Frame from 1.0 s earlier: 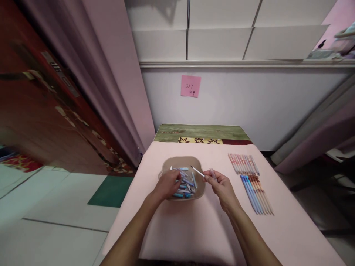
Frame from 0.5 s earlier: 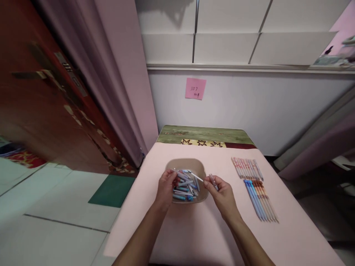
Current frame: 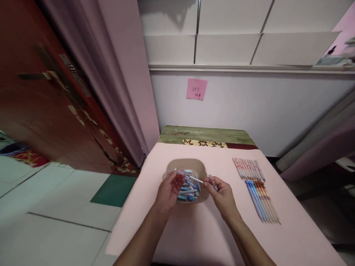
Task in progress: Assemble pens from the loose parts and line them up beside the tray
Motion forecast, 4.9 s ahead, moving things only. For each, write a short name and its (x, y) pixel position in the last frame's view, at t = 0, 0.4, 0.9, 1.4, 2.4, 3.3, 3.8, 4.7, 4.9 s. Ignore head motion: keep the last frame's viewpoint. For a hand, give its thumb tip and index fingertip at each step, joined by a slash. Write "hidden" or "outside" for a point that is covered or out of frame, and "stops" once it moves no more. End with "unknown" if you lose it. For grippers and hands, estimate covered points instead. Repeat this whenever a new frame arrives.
white pen refill: (197, 180) (195, 181) (195, 182) (190, 181) hidden hidden hidden (183, 173) (188, 175)
lilac pen barrel: (177, 173) (181, 174) (186, 176) (180, 178) (186, 178) (186, 178) (181, 173) (169, 164) (175, 167)
translucent lilac pen grip section: (213, 183) (212, 184) (209, 186) (206, 181) (204, 189) (203, 185) (197, 181) (202, 188) (201, 175)
left hand: (177, 173)/(178, 172) (181, 173)/(179, 174) (190, 178)/(188, 176) (181, 178)/(181, 177) (189, 178)/(188, 178) (185, 176)/(184, 176) (184, 174)/(184, 173) (171, 164)/(170, 164) (177, 167)/(175, 167)
right hand: (204, 183)/(203, 183) (203, 184)/(202, 183) (200, 183)/(199, 179) (206, 181)/(203, 180) (201, 188)/(197, 183) (204, 189)/(204, 182) (202, 183)/(199, 183) (206, 185)/(203, 194) (205, 177)/(200, 181)

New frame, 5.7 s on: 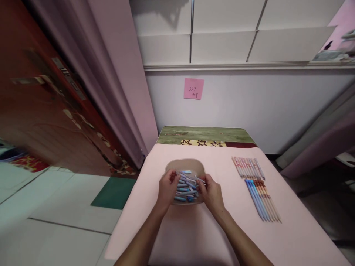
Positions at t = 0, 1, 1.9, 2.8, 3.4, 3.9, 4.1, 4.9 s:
white pen refill: (194, 180) (199, 174) (200, 177) (196, 178) (195, 181) (192, 182) (191, 182) (189, 177)
lilac pen barrel: (182, 176) (175, 177) (175, 180) (173, 176) (174, 174) (175, 174) (179, 176) (173, 178)
translucent lilac pen grip section: (202, 181) (202, 169) (203, 173) (201, 179) (201, 177) (202, 182) (201, 181) (202, 176)
left hand: (181, 176)/(181, 176) (186, 181)/(183, 177) (185, 182)/(181, 177) (173, 176)/(174, 173) (174, 176)/(174, 173) (177, 175)/(177, 174) (184, 178)/(183, 177) (176, 177)/(176, 177)
right hand: (198, 180)/(199, 182) (206, 174)/(206, 177) (210, 177)/(209, 179) (201, 181)/(203, 181) (204, 181)/(204, 182) (200, 185)/(202, 185) (200, 184)/(202, 184) (206, 182)/(205, 185)

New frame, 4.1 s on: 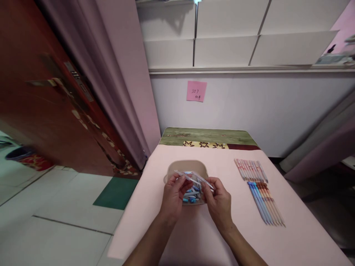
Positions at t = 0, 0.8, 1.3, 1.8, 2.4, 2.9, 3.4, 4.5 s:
white pen refill: (194, 182) (192, 177) (184, 172) (185, 173) (185, 174) (184, 175) (188, 176) (193, 177)
lilac pen barrel: (183, 175) (176, 178) (168, 174) (169, 173) (170, 174) (169, 172) (173, 173) (178, 173)
left hand: (187, 177)/(185, 176) (179, 177)/(179, 176) (170, 173)/(170, 173) (171, 173)/(172, 173) (173, 174)/(172, 174) (174, 172)/(172, 174) (178, 172)/(174, 174) (184, 172)/(180, 174)
right hand: (203, 184)/(204, 184) (209, 182)/(208, 185) (207, 181)/(206, 178) (207, 183)/(208, 179) (217, 178)/(216, 178) (211, 180)/(211, 180) (211, 181)/(211, 181) (209, 182)/(209, 182)

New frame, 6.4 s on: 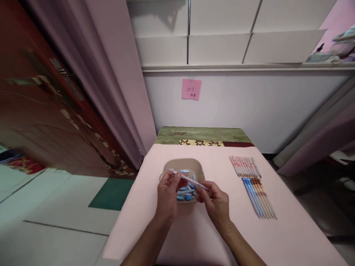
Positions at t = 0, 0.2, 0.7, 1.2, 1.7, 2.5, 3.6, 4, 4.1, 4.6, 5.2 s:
white pen refill: hidden hidden (175, 179) (185, 182) (193, 173) (197, 173) hidden hidden hidden hidden (193, 173)
lilac pen barrel: (179, 174) (178, 174) (161, 174) (178, 175) hidden hidden (179, 179) (180, 180) (178, 178) (152, 178) (156, 178)
translucent lilac pen grip section: (199, 185) (197, 185) (203, 181) (192, 187) (198, 180) (202, 179) (185, 173) (187, 174) (184, 172) hidden hidden
left hand: (181, 174)/(180, 176) (181, 175)/(181, 175) (165, 173)/(164, 174) (181, 177)/(181, 176) (178, 182)/(179, 181) (183, 173)/(184, 175) (186, 176)/(188, 178) (186, 178)/(189, 180) (183, 177)/(184, 177) (161, 177)/(156, 177) (167, 173)/(169, 177)
right hand: (199, 189)/(199, 186) (200, 188)/(197, 192) (204, 182)/(204, 182) (188, 188)/(191, 192) (197, 179)/(200, 190) (199, 177)/(198, 180) (186, 171)/(183, 172) (187, 170)/(183, 173) (187, 169)/(184, 172) (183, 190)/(182, 189) (191, 172)/(190, 176)

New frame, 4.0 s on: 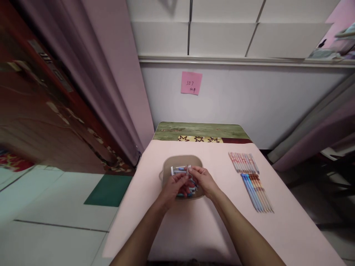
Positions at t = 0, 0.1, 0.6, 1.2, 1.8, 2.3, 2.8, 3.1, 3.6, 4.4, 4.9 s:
lilac pen barrel: (183, 178) (180, 176) (152, 176) (157, 177) (160, 180) (163, 179) (169, 178) (174, 182) (174, 184) (175, 187) (182, 187)
translucent lilac pen grip section: (189, 171) (186, 170) hidden hidden (173, 176) (177, 174) (184, 173) (189, 176) (189, 178) (191, 177) (193, 179)
left hand: (189, 175)/(191, 178) (186, 174)/(185, 175) (162, 175)/(157, 175) (169, 171)/(170, 175) (172, 173)/(174, 173) (178, 173)/(182, 169) (186, 177)/(184, 176) (189, 179)/(188, 186) (191, 182)/(190, 186) (192, 184)/(191, 188) (195, 185)/(192, 192)
right hand: (189, 168)/(184, 170) (189, 167)/(185, 170) (184, 187)/(183, 186) (193, 170)/(191, 174) (183, 172)/(183, 172) (182, 175)/(182, 175) (187, 166)/(186, 170) (189, 168)/(191, 175) (192, 171)/(190, 175) (194, 170)/(189, 171) (196, 169)/(191, 172)

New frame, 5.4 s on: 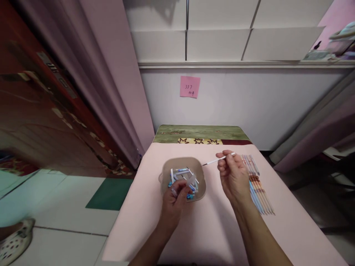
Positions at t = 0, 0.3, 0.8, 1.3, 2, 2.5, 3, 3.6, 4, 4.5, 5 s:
white pen refill: (220, 159) (216, 165) (207, 172) (201, 172) (191, 170) (198, 168) (191, 176) hidden hidden hidden hidden
lilac pen barrel: (174, 192) (174, 193) (177, 193) (178, 192) (176, 191) (169, 184) (175, 171) (176, 175) (179, 177) (181, 175) (171, 180)
translucent lilac pen grip section: (191, 181) (191, 181) (193, 183) (197, 184) (191, 182) (197, 180) (200, 186) (197, 190) (199, 192) (200, 190) (190, 186)
left hand: (189, 186)/(191, 188) (187, 188)/(189, 186) (190, 189)/(192, 188) (194, 189)/(199, 196) (193, 188)/(195, 193) (186, 182)/(185, 186) (178, 169)/(178, 170) (178, 170)/(177, 169) (184, 174)/(182, 173) (187, 175)/(186, 173) (176, 178)/(175, 175)
right hand: (227, 155)/(224, 152) (225, 159)/(220, 158) (214, 164)/(207, 165) (200, 170)/(195, 175) (199, 174)/(194, 176) (198, 180)/(191, 185) (201, 189)/(201, 190) (197, 193)/(200, 197) (196, 191)/(196, 193) (199, 191)/(197, 188) (196, 192)/(194, 186)

